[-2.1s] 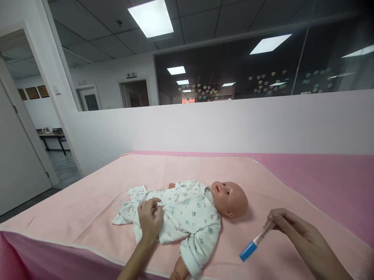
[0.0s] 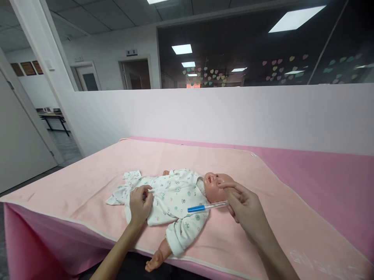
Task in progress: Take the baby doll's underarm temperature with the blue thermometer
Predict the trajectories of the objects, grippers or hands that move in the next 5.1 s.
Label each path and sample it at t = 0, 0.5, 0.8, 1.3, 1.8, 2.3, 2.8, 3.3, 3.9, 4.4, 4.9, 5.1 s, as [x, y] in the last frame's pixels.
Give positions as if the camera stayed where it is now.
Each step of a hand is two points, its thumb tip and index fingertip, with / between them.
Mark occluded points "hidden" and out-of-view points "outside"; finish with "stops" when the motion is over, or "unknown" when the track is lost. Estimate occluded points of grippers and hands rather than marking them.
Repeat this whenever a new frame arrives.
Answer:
blue thermometer: [233, 219] [223, 231] [219, 228] [226, 228] stops
left hand: [150, 193]/[152, 191] [182, 186]/[187, 186] [192, 185]/[196, 185] [191, 185]/[196, 186] [187, 190]/[191, 187] [187, 193]/[189, 189] [181, 193]/[182, 185] [180, 193]/[179, 189] [180, 195]/[182, 191] stops

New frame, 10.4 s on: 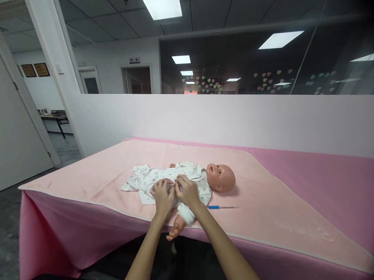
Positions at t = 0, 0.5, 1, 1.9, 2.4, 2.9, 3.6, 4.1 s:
blue thermometer: [223, 208] [223, 208] [223, 208] [223, 208] [223, 208] [222, 196] hidden hidden
left hand: [172, 185]/[173, 185] [169, 183]/[172, 182] [173, 184]/[173, 182] [165, 183]/[165, 177] [183, 176]/[184, 177] [181, 151]/[177, 157] [185, 153]/[180, 157] [181, 168]/[187, 166]
right hand: [177, 184]/[173, 182] [178, 182]/[175, 183] [179, 181]/[176, 182] [186, 181]/[181, 181] [239, 209]/[233, 203] [233, 194]/[230, 199] [196, 164]/[192, 163] [199, 167]/[196, 167]

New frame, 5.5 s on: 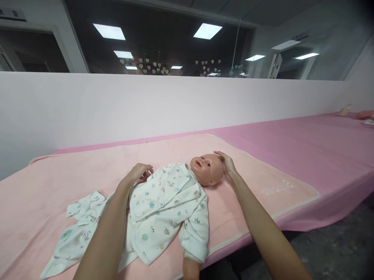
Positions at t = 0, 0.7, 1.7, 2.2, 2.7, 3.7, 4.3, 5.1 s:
left hand: [153, 169]/[153, 175] [153, 181]/[156, 175] [158, 178]/[155, 181] [156, 179]/[156, 177] [157, 181]/[155, 181] [156, 179]/[155, 182] [150, 172]/[148, 172] [158, 156]/[169, 169]
right hand: [217, 153]/[214, 154] [213, 154]/[209, 158] [213, 157]/[212, 160] [219, 155]/[217, 159] [213, 154]/[209, 157] [218, 152]/[212, 155] [213, 152]/[205, 158] [174, 173]/[174, 175]

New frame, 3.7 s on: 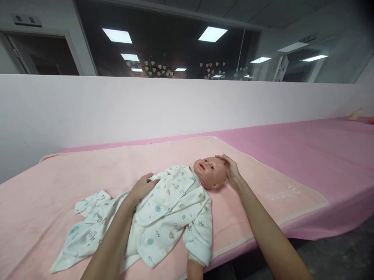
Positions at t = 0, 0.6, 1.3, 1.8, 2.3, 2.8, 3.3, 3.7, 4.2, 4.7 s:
blue thermometer: hidden hidden hidden [177, 173] [184, 171] [231, 207] [235, 209] stops
left hand: [160, 180]/[159, 182] [155, 173]/[153, 172] [163, 157]/[174, 170] [164, 163]/[172, 171] [191, 181]/[191, 187] [192, 181]/[192, 181] [189, 176]/[191, 180] [188, 176]/[189, 180] [188, 176]/[190, 179] [191, 176]/[192, 180]
right hand: [222, 155]/[216, 157] [218, 155]/[210, 160] [179, 174]/[178, 177] [185, 168]/[181, 173] [202, 167]/[198, 167] [244, 207]/[240, 208] [193, 188]/[187, 186] [195, 181]/[190, 178] [194, 180]/[186, 177] [193, 180]/[189, 175]

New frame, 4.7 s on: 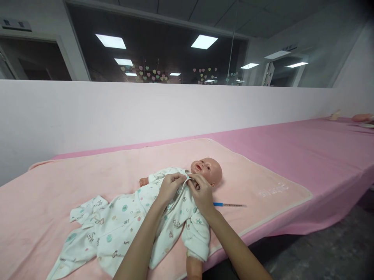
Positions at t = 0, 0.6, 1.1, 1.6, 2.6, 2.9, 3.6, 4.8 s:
white patterned baby onesie: [151, 217] [151, 217] [151, 217] [152, 218] [155, 217] [156, 218] [156, 218] [159, 213]
left hand: [188, 176]/[189, 181] [185, 179]/[186, 177] [185, 179]/[186, 180] [186, 180]/[189, 181] [179, 190]/[177, 187] [178, 200]/[176, 194] [174, 195]/[176, 189] [166, 193]/[165, 195]
right hand: [190, 181]/[186, 176] [190, 180]/[187, 178] [191, 180]/[185, 179] [193, 179]/[188, 176] [182, 192]/[174, 186] [181, 189]/[176, 184] [182, 189]/[178, 189] [183, 187]/[179, 189]

